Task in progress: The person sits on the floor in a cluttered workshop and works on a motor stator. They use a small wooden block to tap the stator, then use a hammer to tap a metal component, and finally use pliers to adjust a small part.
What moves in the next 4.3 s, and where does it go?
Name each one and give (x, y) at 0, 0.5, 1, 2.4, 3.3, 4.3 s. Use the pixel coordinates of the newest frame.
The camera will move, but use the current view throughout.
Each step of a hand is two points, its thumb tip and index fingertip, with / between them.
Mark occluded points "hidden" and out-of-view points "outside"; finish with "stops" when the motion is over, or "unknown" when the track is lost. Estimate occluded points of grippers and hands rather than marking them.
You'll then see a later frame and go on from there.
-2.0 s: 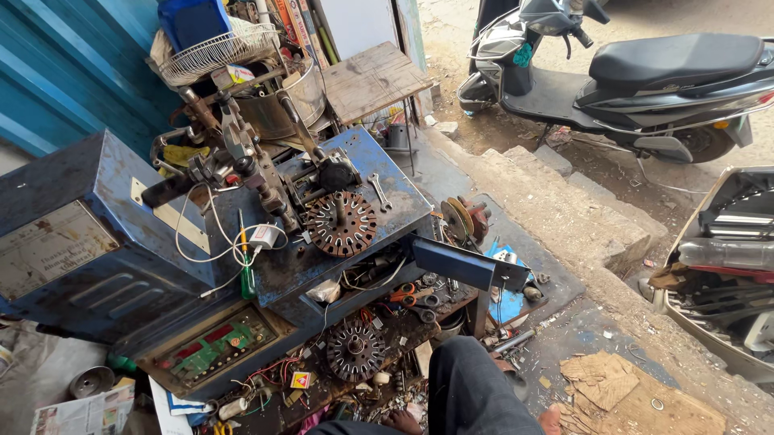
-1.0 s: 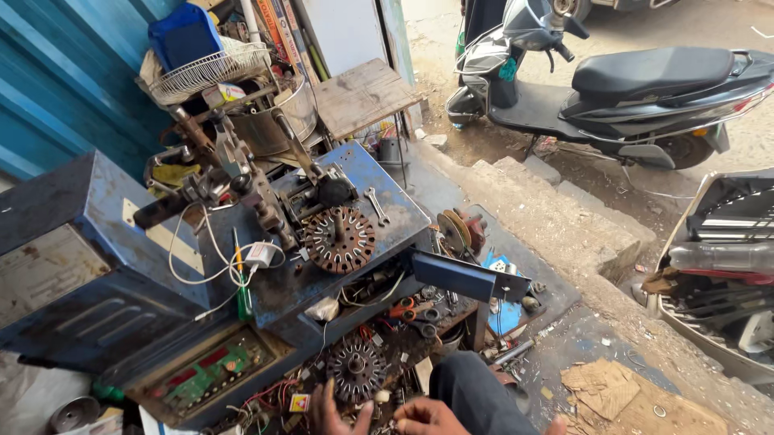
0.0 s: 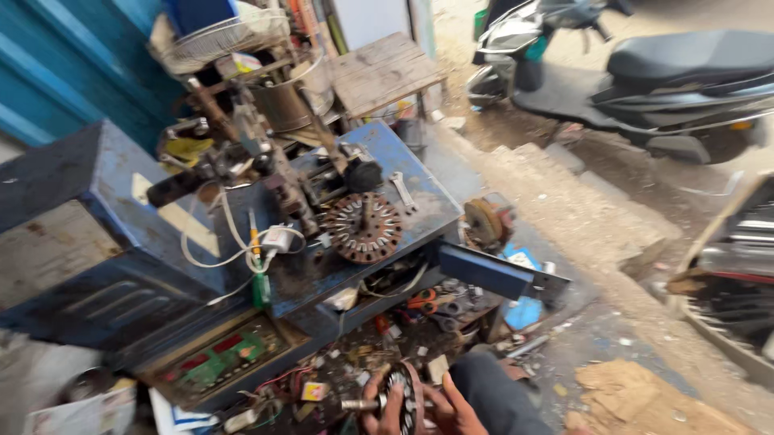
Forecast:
dark slotted motor stator with shaft: (400, 400) (434, 417) (453, 411) (331, 411) (342, 366) (350, 381)
left hand: (393, 375)/(381, 361) (429, 408)/(404, 379) (429, 430)/(401, 397) (353, 418)/(358, 400) (362, 402)/(355, 392) (371, 403)/(360, 393)
right hand: (441, 373)/(409, 385) (465, 369)/(427, 371) (470, 366)/(423, 373) (403, 420)/(398, 387) (397, 379)/(399, 354) (432, 391)/(426, 375)

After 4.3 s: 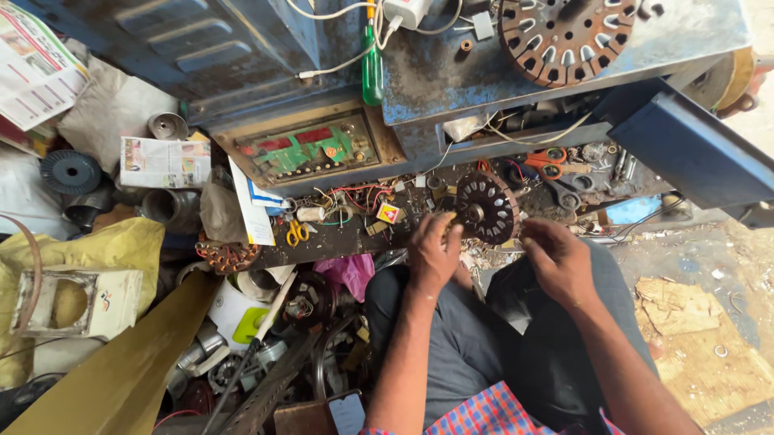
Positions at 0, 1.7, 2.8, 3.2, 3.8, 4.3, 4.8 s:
dark slotted motor stator with shaft: (486, 208) (484, 201) (485, 203) (451, 207) (458, 216) (488, 210) (484, 193)
left hand: (458, 226)/(451, 211) (470, 227)/(453, 205) (514, 233)/(461, 166) (431, 228)/(432, 169) (436, 233)/(451, 175) (436, 212)/(427, 167) (490, 237)/(455, 173)

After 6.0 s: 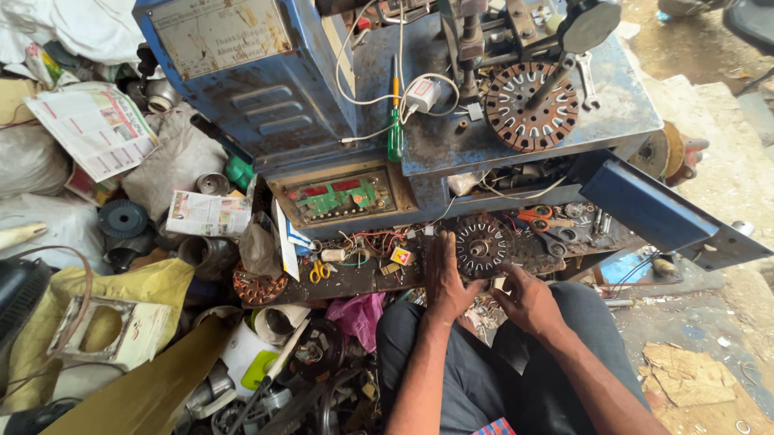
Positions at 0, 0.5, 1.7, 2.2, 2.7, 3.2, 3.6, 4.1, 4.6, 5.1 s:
dark slotted motor stator with shaft: (479, 245) (475, 245) (483, 253) (481, 253) (483, 252) (485, 255) (424, 253) stops
left hand: (483, 280)/(447, 233) (460, 257)/(422, 237) (464, 275)/(453, 243) (464, 274)/(454, 245) (465, 275)/(454, 247) (486, 260)/(480, 248) (430, 253)/(424, 249) (430, 259)/(406, 245) (500, 321)/(497, 318) (499, 313)/(495, 309)
right hand: (494, 294)/(501, 266) (492, 290)/(494, 272) (485, 289)/(523, 243) (487, 290)/(521, 242) (488, 291)/(520, 243) (488, 292)/(518, 245) (477, 287)/(500, 245) (485, 286)/(499, 250) (491, 285)/(495, 261) (490, 261)/(493, 242)

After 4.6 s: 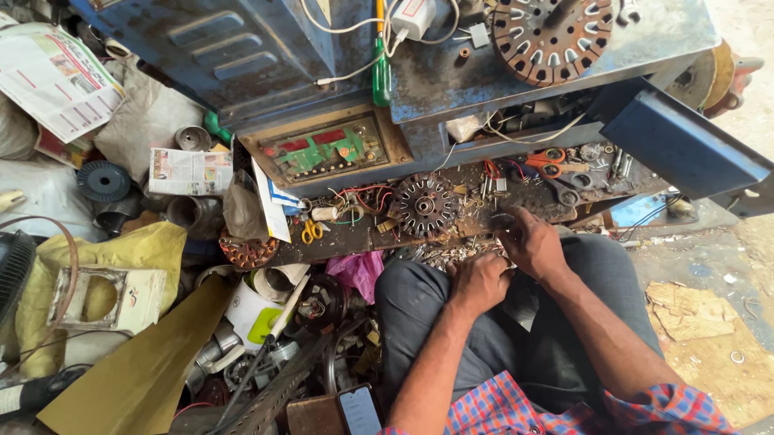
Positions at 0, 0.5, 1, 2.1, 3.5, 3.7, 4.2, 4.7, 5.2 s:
blue metal cabinet door: (686, 146) (686, 146) (686, 146) (686, 146) (686, 146) (686, 146) (686, 146) (658, 133) (575, 128)
left hand: (508, 271)/(505, 268) (507, 263)/(503, 258) (503, 252)/(501, 245) (478, 238)/(471, 225) (478, 239)/(472, 223) (480, 238)/(476, 222) (481, 241)/(477, 224) (482, 239)/(479, 224) (487, 235)/(485, 218)
right hand: (500, 234)/(505, 209) (500, 209)/(504, 187) (505, 201)/(508, 198) (491, 237)/(492, 235) (676, 195)/(674, 182) (649, 191)/(648, 170) (504, 179)/(521, 122) (625, 171)/(683, 143) (539, 206)/(564, 157)

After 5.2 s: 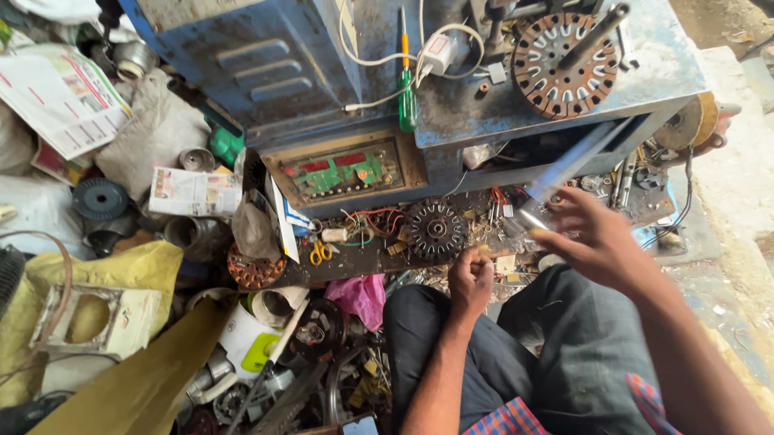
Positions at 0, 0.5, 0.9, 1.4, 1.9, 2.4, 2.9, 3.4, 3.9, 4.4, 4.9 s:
blue metal cabinet door: (573, 167) (529, 157) stops
right hand: (543, 236)/(563, 192) (497, 235)/(506, 206) (505, 276)/(503, 265) (505, 274)/(506, 272) (504, 275)/(503, 273) (502, 278)/(504, 276) (498, 282)/(500, 277) (502, 280)/(504, 277) (504, 273)/(504, 268) (499, 273)/(495, 272) (535, 250)/(532, 248)

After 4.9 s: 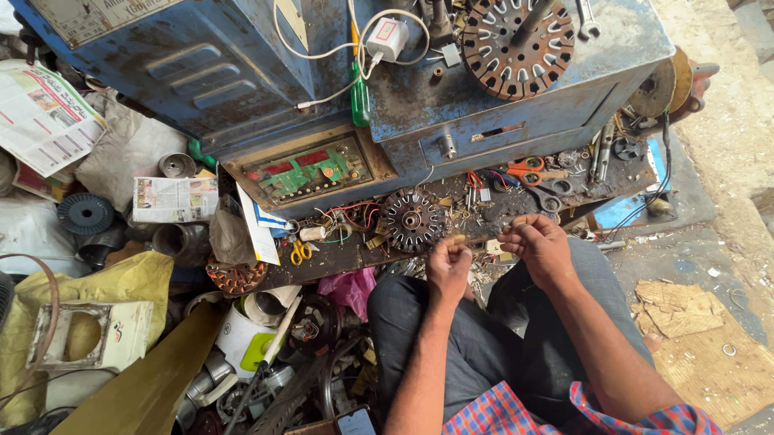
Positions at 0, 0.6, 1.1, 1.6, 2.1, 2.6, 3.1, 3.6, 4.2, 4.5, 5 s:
short metal sleeve: hidden hidden hidden hidden hidden hidden hidden hidden (499, 238) (486, 256) (477, 253)
left hand: (468, 251)/(462, 238) (470, 251)/(465, 239) (469, 256)/(467, 242) (466, 260)/(468, 242) (473, 251)/(469, 239) (475, 245)/(469, 241) (460, 244)/(467, 251) (461, 244)/(469, 250) (465, 247)/(473, 241) (495, 272)/(485, 244) (483, 259)/(471, 237)
right hand: (519, 225)/(516, 224) (511, 217)/(512, 198) (464, 265)/(463, 252) (467, 262)/(463, 250) (466, 262)/(465, 247) (461, 267)/(465, 251) (550, 175)/(556, 170) (553, 162)/(572, 166) (512, 235)/(500, 232) (489, 256)/(476, 246) (492, 240)/(475, 244)

